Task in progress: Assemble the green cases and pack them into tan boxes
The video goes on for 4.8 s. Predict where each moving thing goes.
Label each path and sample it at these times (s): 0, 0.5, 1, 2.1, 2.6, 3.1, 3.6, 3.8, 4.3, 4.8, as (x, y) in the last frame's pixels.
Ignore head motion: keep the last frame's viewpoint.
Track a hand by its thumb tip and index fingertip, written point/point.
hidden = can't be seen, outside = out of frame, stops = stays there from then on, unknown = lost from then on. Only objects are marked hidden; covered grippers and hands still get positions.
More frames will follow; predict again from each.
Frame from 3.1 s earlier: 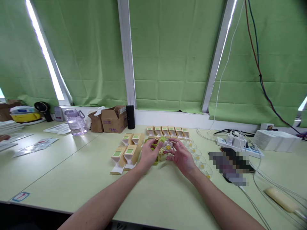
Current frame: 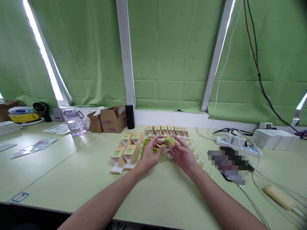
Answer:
clear case with green lid: (169, 142) (167, 145) (166, 148) (168, 163) stops
tan box with green label: (150, 131) (150, 131) (150, 131) (150, 131) (150, 131) (150, 130) (150, 126) (152, 125) (171, 129) (178, 131)
left hand: (165, 146)/(163, 138) (169, 151)/(165, 139) (167, 155)/(167, 143) (171, 171)/(168, 159) (151, 140)/(154, 140) (154, 141)/(153, 137) (149, 130)/(153, 127) (150, 130)/(154, 125) (157, 158)/(168, 149) (162, 148)/(165, 141)
right hand: (175, 143)/(173, 137) (170, 150)/(173, 137) (179, 140)/(180, 135) (178, 141)/(178, 137) (179, 140)/(178, 137) (179, 139)/(178, 137) (180, 139)/(178, 137) (180, 139)/(178, 137) (178, 135)/(176, 136) (177, 138)/(178, 132)

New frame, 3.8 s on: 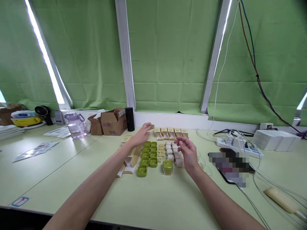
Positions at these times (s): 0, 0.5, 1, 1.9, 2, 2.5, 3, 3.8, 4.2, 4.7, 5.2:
tan box with green label: (151, 128) (169, 131) (176, 134) (163, 142) (163, 143) (156, 136) (161, 137) (164, 138) (164, 139) stops
left hand: (149, 132)/(154, 127) (156, 161)/(167, 151) (161, 151)/(164, 144) (158, 147)/(160, 144) (159, 149)/(160, 144) (159, 144)/(154, 133) (158, 139)/(153, 133) (162, 147)/(159, 134) (163, 148)/(162, 138) stops
right hand: (179, 141)/(178, 139) (177, 137)/(175, 138) (176, 140)/(177, 134) (177, 144)/(176, 135) (177, 143)/(177, 135) (178, 144)/(177, 136) (173, 146)/(170, 137) (174, 144)/(169, 138) (171, 146)/(169, 138) stops

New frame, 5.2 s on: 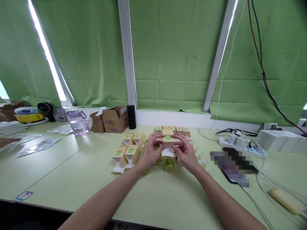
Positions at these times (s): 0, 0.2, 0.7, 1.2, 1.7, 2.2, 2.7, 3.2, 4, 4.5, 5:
left hand: (166, 145)/(165, 138) (166, 145)/(165, 138) (167, 146)/(166, 138) (172, 157)/(167, 134) (167, 148)/(164, 136) (166, 145)/(163, 137) (166, 145)/(163, 137) (168, 147)/(164, 137) (166, 145)/(163, 138) stops

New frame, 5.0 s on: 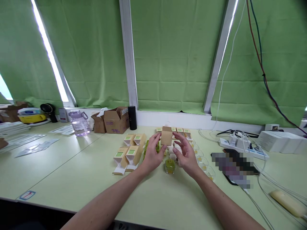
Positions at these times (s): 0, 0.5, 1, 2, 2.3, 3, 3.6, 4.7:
clear case with green lid: (170, 166) (170, 166) (171, 166) (183, 145) (183, 144) (184, 143) (172, 153) (170, 161)
tan box with green label: (166, 136) (163, 136) (162, 144) (170, 164) (170, 165) (170, 165) (170, 167) (169, 168)
left hand: (165, 144)/(164, 133) (164, 141)/(158, 133) (161, 152)/(159, 141) (166, 174)/(165, 158) (166, 175)/(166, 154) (166, 155)/(169, 153) (162, 158)/(168, 146) (160, 160)/(167, 147)
right hand: (173, 147)/(174, 134) (173, 147)/(173, 136) (173, 170)/(171, 164) (182, 148)/(182, 141) (183, 146)/(184, 139) (185, 146)/(186, 138) (175, 157)/(174, 146) (173, 166)/(172, 159)

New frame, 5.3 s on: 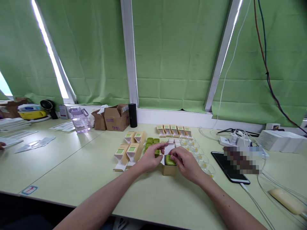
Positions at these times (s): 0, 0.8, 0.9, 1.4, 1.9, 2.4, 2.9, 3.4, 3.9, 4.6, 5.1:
left hand: (161, 157)/(168, 145) (162, 156)/(169, 145) (162, 156)/(169, 145) (160, 155)/(169, 145) (163, 156)/(169, 145) (166, 156)/(167, 147) (166, 157)/(165, 148) (165, 157)/(165, 149) (166, 157)/(165, 149) (166, 157)/(165, 149) (165, 157)/(163, 149)
right hand: (173, 157)/(172, 160) (172, 158)/(171, 162) (173, 157)/(171, 160) (181, 150)/(175, 151) (182, 154)/(178, 149) (181, 157)/(178, 147) (180, 156)/(178, 147) (178, 155)/(177, 147) (175, 157)/(175, 148) stops

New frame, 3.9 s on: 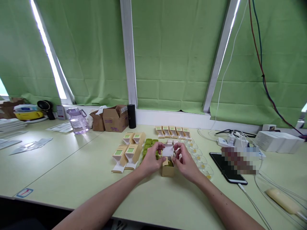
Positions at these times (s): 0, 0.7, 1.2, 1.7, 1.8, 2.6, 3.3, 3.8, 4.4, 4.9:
left hand: (164, 158)/(164, 150) (164, 159)/(164, 150) (164, 158)/(162, 150) (164, 159)/(164, 153) (163, 159)/(164, 155) (160, 160)/(164, 159) (164, 165)/(164, 166) (163, 167)/(163, 168) (164, 169)/(162, 171) (162, 155)/(161, 160)
right hand: (173, 158)/(174, 150) (173, 160)/(173, 149) (172, 160)/(174, 148) (173, 160)/(173, 153) (174, 160)/(173, 155) (175, 162)/(175, 163) (175, 165)/(175, 166) (175, 166)/(176, 167) (175, 168)/(179, 170) (177, 168)/(174, 161)

